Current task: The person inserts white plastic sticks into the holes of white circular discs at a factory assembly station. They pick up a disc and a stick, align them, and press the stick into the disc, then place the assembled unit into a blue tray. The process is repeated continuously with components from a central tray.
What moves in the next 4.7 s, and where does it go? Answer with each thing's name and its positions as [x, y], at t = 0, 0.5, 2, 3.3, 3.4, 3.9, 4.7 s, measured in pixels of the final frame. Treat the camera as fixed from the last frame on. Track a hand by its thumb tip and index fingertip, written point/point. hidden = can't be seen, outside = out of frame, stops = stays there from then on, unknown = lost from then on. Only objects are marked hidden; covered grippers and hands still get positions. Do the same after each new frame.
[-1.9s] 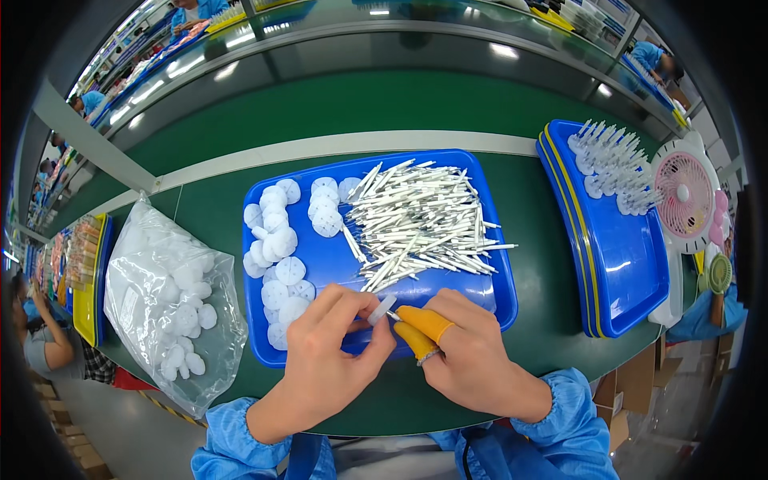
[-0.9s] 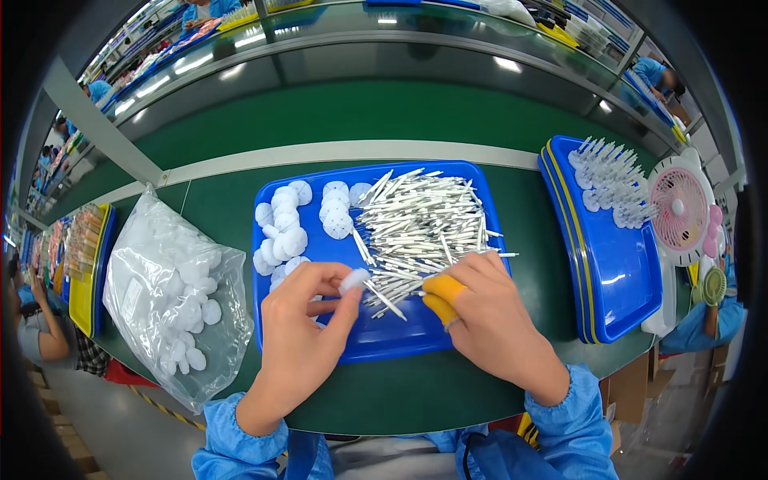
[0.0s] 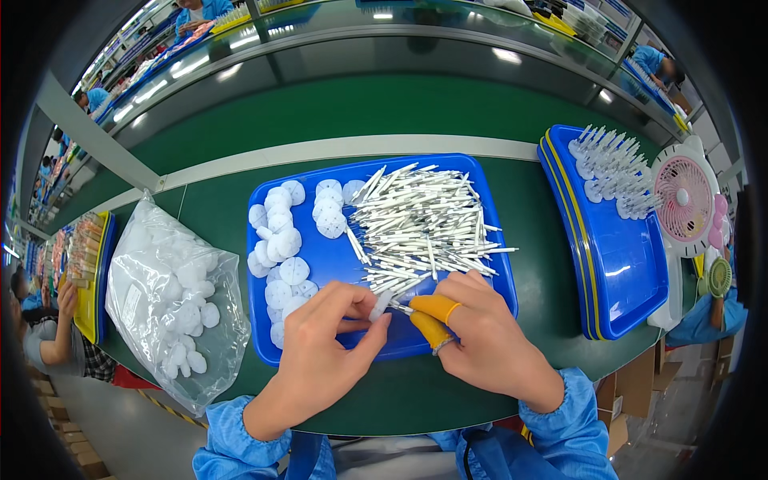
white plastic disc: [380, 305] [381, 304] [338, 275] [383, 311] [381, 309] [341, 278] [370, 297]
white plastic stick: [400, 310] [408, 330] [364, 308] hidden hidden [357, 314] [398, 330]
white plastic stick: [402, 307] [400, 314] [369, 300] hidden hidden [366, 307] [401, 322]
white plastic stick: hidden hidden [418, 301] [391, 315] [390, 314] [372, 300] [397, 308]
left hand: [383, 319]/[377, 304] [376, 315]/[375, 301] [337, 284]/[332, 274] [377, 327]/[375, 307] [374, 323]/[371, 304] [339, 287]/[335, 277] [368, 308]/[363, 299]
right hand: [440, 340]/[417, 308] [435, 350]/[415, 317] [439, 322]/[426, 300] [415, 342]/[398, 320] [416, 339]/[401, 318] [417, 293]/[411, 280] [434, 340]/[423, 318]

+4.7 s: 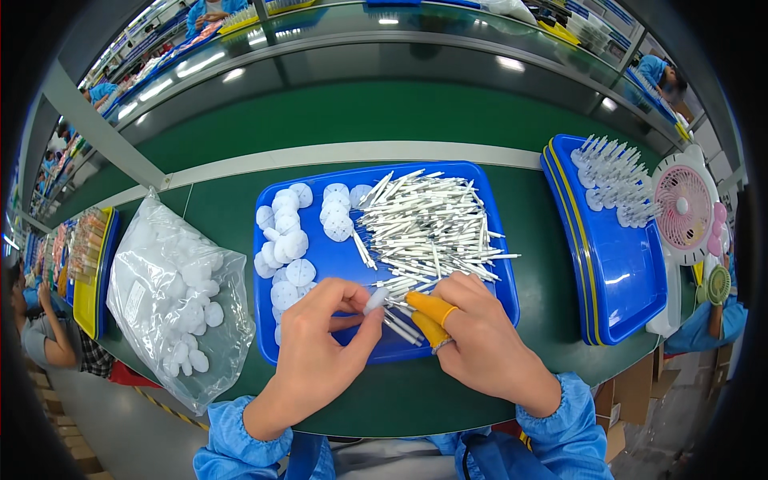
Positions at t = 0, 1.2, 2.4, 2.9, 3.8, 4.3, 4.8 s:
white plastic disc: [376, 300] [383, 302] [389, 308] [400, 316] [402, 321] [398, 319] [396, 315]
left hand: [373, 311]/[368, 301] [393, 329]/[383, 281] [396, 334]/[387, 278] [400, 342]/[393, 284] [405, 348]/[403, 287] [405, 346]/[400, 284] [400, 343]/[395, 280]
right hand: [437, 343]/[427, 322] [439, 341]/[413, 309] [448, 358]/[418, 322] [449, 350]/[421, 315] [448, 355]/[414, 326] [450, 354]/[418, 322] [444, 369]/[417, 342]

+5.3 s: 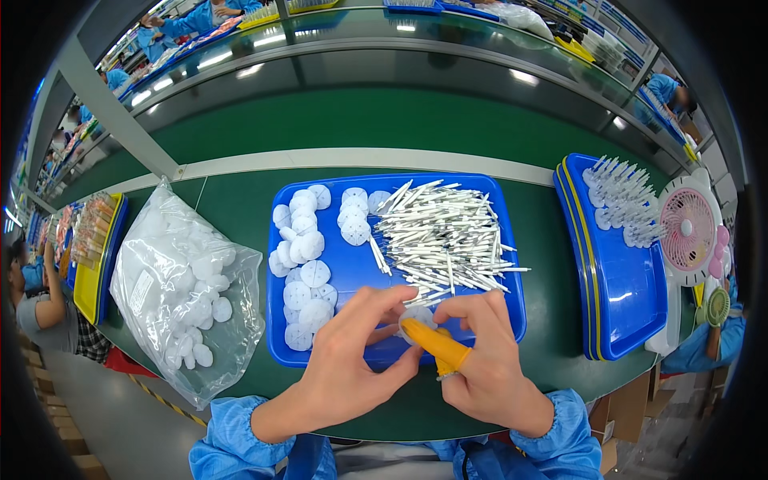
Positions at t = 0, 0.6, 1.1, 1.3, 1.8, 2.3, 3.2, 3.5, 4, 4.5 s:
white plastic disc: [416, 324] [420, 325] [471, 323] [499, 327] [611, 243] [621, 237] stops
white plastic disc: hidden hidden hidden hidden [342, 218] [343, 255] [386, 289] [406, 302] [403, 304] [397, 305]
bunch of white discs: [354, 216] [354, 216] [354, 216] [364, 210] [347, 224] [341, 263] hidden hidden hidden hidden
white plastic stick: hidden hidden hidden hidden hidden hidden [432, 307] [420, 318] [424, 318] [416, 321]
left hand: [413, 352]/[415, 291] [416, 357]/[414, 287] [343, 246]/[332, 206] [357, 227]/[365, 179] [345, 239]/[346, 200] [349, 276]/[356, 241] [386, 304]/[383, 286] [405, 311]/[407, 292] [402, 317]/[407, 293] [397, 316]/[388, 302]
right hand: [445, 371]/[434, 356] [454, 346]/[449, 318] [479, 330]/[479, 314] [515, 334]/[516, 315] [628, 239]/[627, 231] [506, 308]/[506, 292] [447, 336]/[435, 299] [447, 350]/[429, 313] [450, 354]/[434, 322] [441, 357]/[425, 322]

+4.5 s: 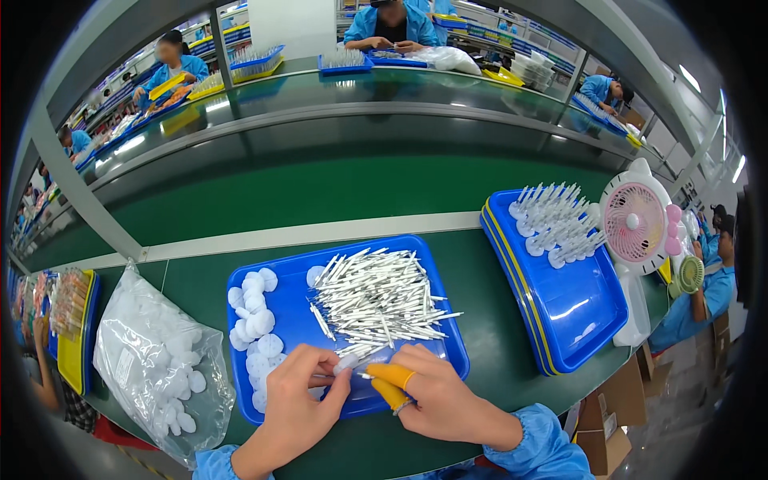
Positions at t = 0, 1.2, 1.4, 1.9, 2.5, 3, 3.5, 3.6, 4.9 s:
white plastic disc: [346, 364] [355, 365] [354, 368] [352, 370] [312, 341] [343, 360] [350, 366] [349, 366] [342, 363]
white plastic stick: [366, 376] [371, 368] [363, 375] [353, 367] [340, 356] [365, 386] hidden hidden [360, 394]
white plastic stick: hidden hidden hidden hidden hidden [357, 369] [361, 369] [360, 370] [367, 389]
left hand: [348, 373]/[337, 363] [354, 379]/[345, 368] [357, 381]/[348, 368] [350, 383]/[345, 366] [312, 345]/[307, 337] [344, 368]/[342, 354] [353, 377]/[344, 366] [353, 377]/[344, 366] [343, 372]/[342, 358]
right hand: [396, 403]/[373, 375] [399, 393]/[384, 371] [389, 402]/[373, 378] [381, 393]/[364, 373] [369, 377]/[371, 377] [396, 397]/[371, 376] [390, 396]/[373, 374] [389, 398]/[374, 379] [395, 394]/[371, 372]

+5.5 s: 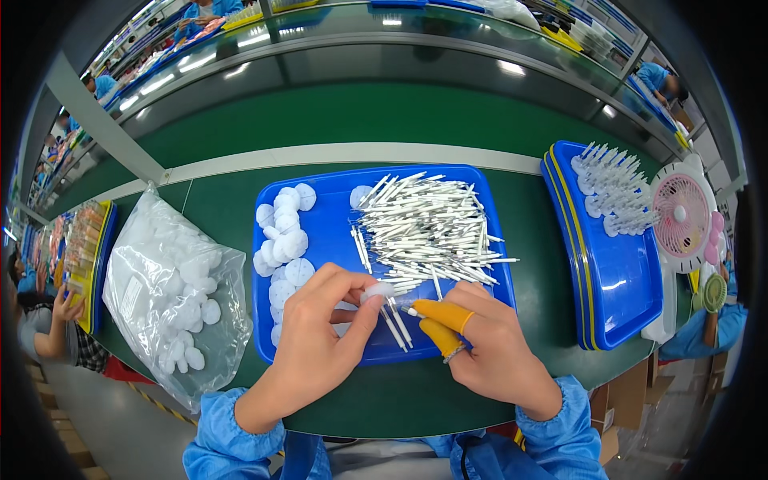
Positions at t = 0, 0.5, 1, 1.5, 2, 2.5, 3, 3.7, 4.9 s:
white plastic disc: [378, 292] [390, 306] [389, 311] [335, 261] [381, 299] [379, 297] [381, 298] [386, 309] [391, 308]
white plastic stick: [392, 329] [378, 320] [363, 311] [348, 301] [389, 340] [403, 325] [403, 331] hidden hidden
white plastic stick: [401, 325] [386, 315] [371, 304] [356, 294] [398, 337] [404, 320] [404, 321] hidden hidden
white plastic stick: [413, 312] [403, 312] [383, 298] [362, 284] [410, 337] [402, 314] hidden hidden hidden
left hand: [378, 306]/[377, 290] [389, 319]/[383, 305] [388, 327]/[386, 308] [334, 272]/[329, 260] [376, 311]/[378, 295] [380, 312]/[370, 300] [380, 313]/[372, 301] [385, 327]/[380, 307] [399, 334]/[386, 277]
right hand: [445, 351]/[417, 311] [432, 342]/[410, 312] [420, 341]/[403, 318] [415, 315]/[408, 306] [437, 346]/[412, 319] [437, 343]/[421, 315] [435, 342]/[421, 310] [422, 340]/[402, 316] [450, 361]/[421, 322]

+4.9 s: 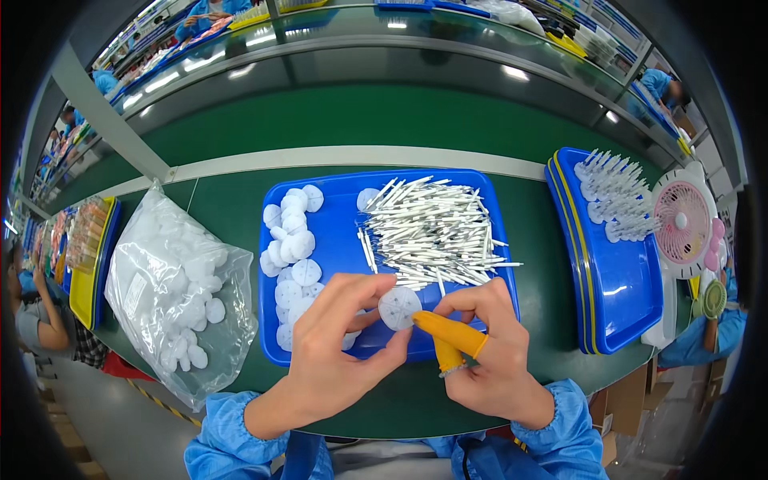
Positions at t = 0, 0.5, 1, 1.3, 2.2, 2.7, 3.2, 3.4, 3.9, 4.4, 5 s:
white plastic disc: [400, 308] [409, 317] [409, 318] [413, 324] [412, 319] [414, 316] [585, 264] [603, 243] [604, 234] stops
white plastic disc: hidden hidden hidden hidden hidden hidden hidden hidden [315, 297] [351, 318] [391, 312]
white plastic stick: hidden hidden hidden hidden hidden hidden [442, 294] [442, 294] [442, 294] [430, 305] [429, 312]
left hand: [405, 335]/[395, 279] [410, 342]/[402, 285] [409, 343]/[403, 286] [410, 346]/[411, 290] [412, 346]/[408, 285] [411, 349]/[400, 280] [416, 357]/[408, 302] [413, 357]/[411, 314] [336, 295]/[327, 274] [355, 320]/[348, 306] [383, 320]/[388, 304]
right hand: [454, 362]/[427, 323] [455, 353]/[430, 317] [454, 355]/[426, 318] [453, 355]/[421, 323] [449, 360]/[421, 335] [453, 340]/[443, 307] [595, 268]/[596, 256] [616, 250]/[614, 239] [542, 287]/[543, 274] [442, 322]/[431, 306] [438, 339]/[429, 305]

